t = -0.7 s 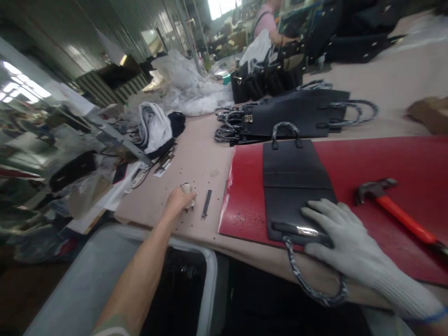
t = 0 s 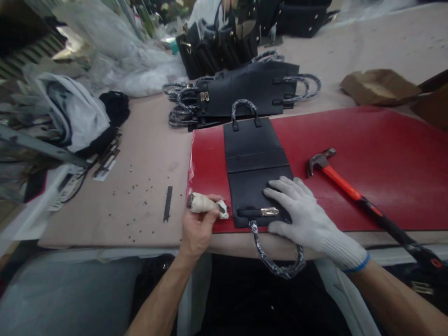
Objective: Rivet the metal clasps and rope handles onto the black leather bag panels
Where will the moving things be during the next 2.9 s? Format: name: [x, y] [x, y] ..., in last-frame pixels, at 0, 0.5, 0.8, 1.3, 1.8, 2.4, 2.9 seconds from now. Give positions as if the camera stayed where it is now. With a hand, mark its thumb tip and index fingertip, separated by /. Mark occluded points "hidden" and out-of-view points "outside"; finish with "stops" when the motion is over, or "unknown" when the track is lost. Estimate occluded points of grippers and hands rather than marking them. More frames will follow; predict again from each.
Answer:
tape-wrapped punch tool: [206, 204] [214, 211] [225, 210] [227, 211] [227, 216] [232, 209] [234, 209]
left hand: [218, 207]/[215, 200] [227, 214]/[220, 205] [239, 215]/[231, 206] [239, 215]/[230, 207] [238, 219]/[230, 210] [241, 215]/[237, 206] [242, 213]/[242, 207]

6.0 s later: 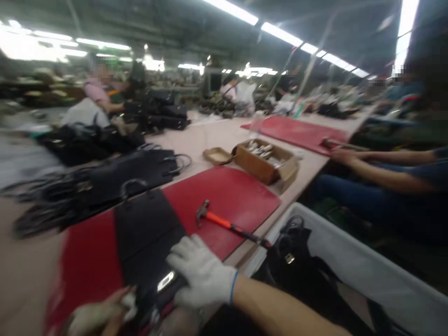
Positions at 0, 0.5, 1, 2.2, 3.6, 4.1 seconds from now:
tape-wrapped punch tool: hidden [130, 289] [126, 295] [167, 271] [166, 265] [176, 261]
right hand: [177, 300]/[170, 264] [188, 270]/[181, 251] [195, 269]/[189, 251] [195, 268]/[191, 255] [222, 238]/[220, 231] [230, 228]/[226, 218]

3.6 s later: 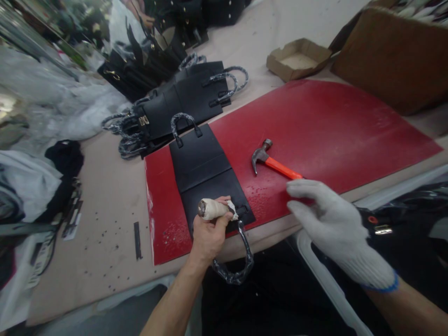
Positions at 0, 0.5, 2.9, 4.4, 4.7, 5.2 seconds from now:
tape-wrapped punch tool: [217, 209] [227, 207] hidden [191, 280] [192, 311] [210, 329]
left hand: [231, 211]/[229, 205] [237, 212]/[237, 201] unknown
right hand: [290, 199]/[288, 189] [303, 185]/[298, 170] unknown

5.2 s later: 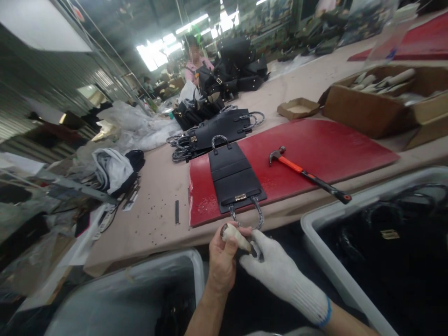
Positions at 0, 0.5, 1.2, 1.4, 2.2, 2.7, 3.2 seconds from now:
tape-wrapped punch tool: [237, 238] [249, 237] [246, 235] [242, 234] [230, 237] [231, 241] [234, 238]
left hand: [233, 235]/[236, 224] [249, 236]/[245, 225] [243, 237]/[244, 224] [238, 234]/[242, 223] [238, 240]/[237, 231] [234, 242]/[236, 236] [234, 238]/[238, 234]
right hand: [245, 257]/[239, 239] [247, 255]/[241, 243] [249, 258]/[240, 240] [250, 261]/[241, 241] [241, 262]/[235, 242] [243, 267]/[236, 243] [245, 267]/[237, 245]

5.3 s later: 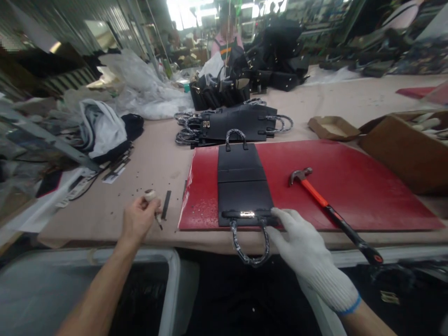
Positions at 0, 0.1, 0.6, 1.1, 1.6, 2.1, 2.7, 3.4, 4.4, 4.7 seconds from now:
tape-wrapped punch tool: [150, 199] [146, 200] [147, 204] [147, 208] stops
flat dark metal punch: [166, 204] [166, 204] [166, 204] [166, 204] [166, 204] [166, 204] [167, 198] [177, 193] [231, 201] [232, 202]
left hand: [159, 199]/[157, 201] [153, 198]/[149, 201] [169, 197]/[166, 194] [235, 216]/[240, 218] [222, 220]/[233, 227] [221, 220]/[234, 224] [173, 200]/[168, 201] [183, 194]/[177, 195] [234, 204]/[229, 201] [235, 205]/[233, 202]
right hand: [271, 224]/[269, 211] [268, 223]/[266, 211] [260, 213]/[259, 211] [261, 213]/[259, 215] [263, 216]/[259, 221] [271, 221]/[265, 227] [253, 216]/[251, 203] stops

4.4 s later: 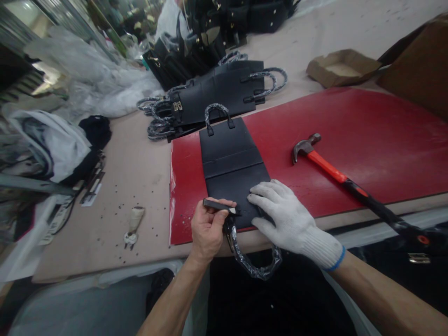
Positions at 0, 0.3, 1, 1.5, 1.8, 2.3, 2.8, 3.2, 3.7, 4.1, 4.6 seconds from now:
flat dark metal punch: [220, 205] [222, 207] [232, 211] [231, 214] [234, 216] [231, 212] [236, 212] [236, 212] [238, 217] stops
claw hammer with orange and black handle: [346, 181] [346, 181] [346, 181] [355, 184] [353, 191] [420, 241] hidden hidden [360, 329] [301, 204] [283, 194]
left hand: [226, 208]/[219, 203] [227, 208]/[224, 204] [235, 213]/[239, 208] [236, 213]/[240, 210] [237, 214]/[241, 211] [235, 212]/[238, 209] [237, 212]/[242, 209] [238, 212]/[243, 208] [238, 213]/[244, 209] [242, 214]/[244, 205] [238, 215]/[242, 212]
right hand: [256, 217]/[247, 199] [256, 217]/[248, 200] [264, 215]/[256, 201] [349, 189]/[354, 175] [351, 189]/[347, 182] [355, 197]/[335, 180] [322, 232]/[328, 249] [374, 259]/[354, 255] [332, 251]/[337, 256] [277, 194]/[287, 200] [267, 194]/[275, 196]

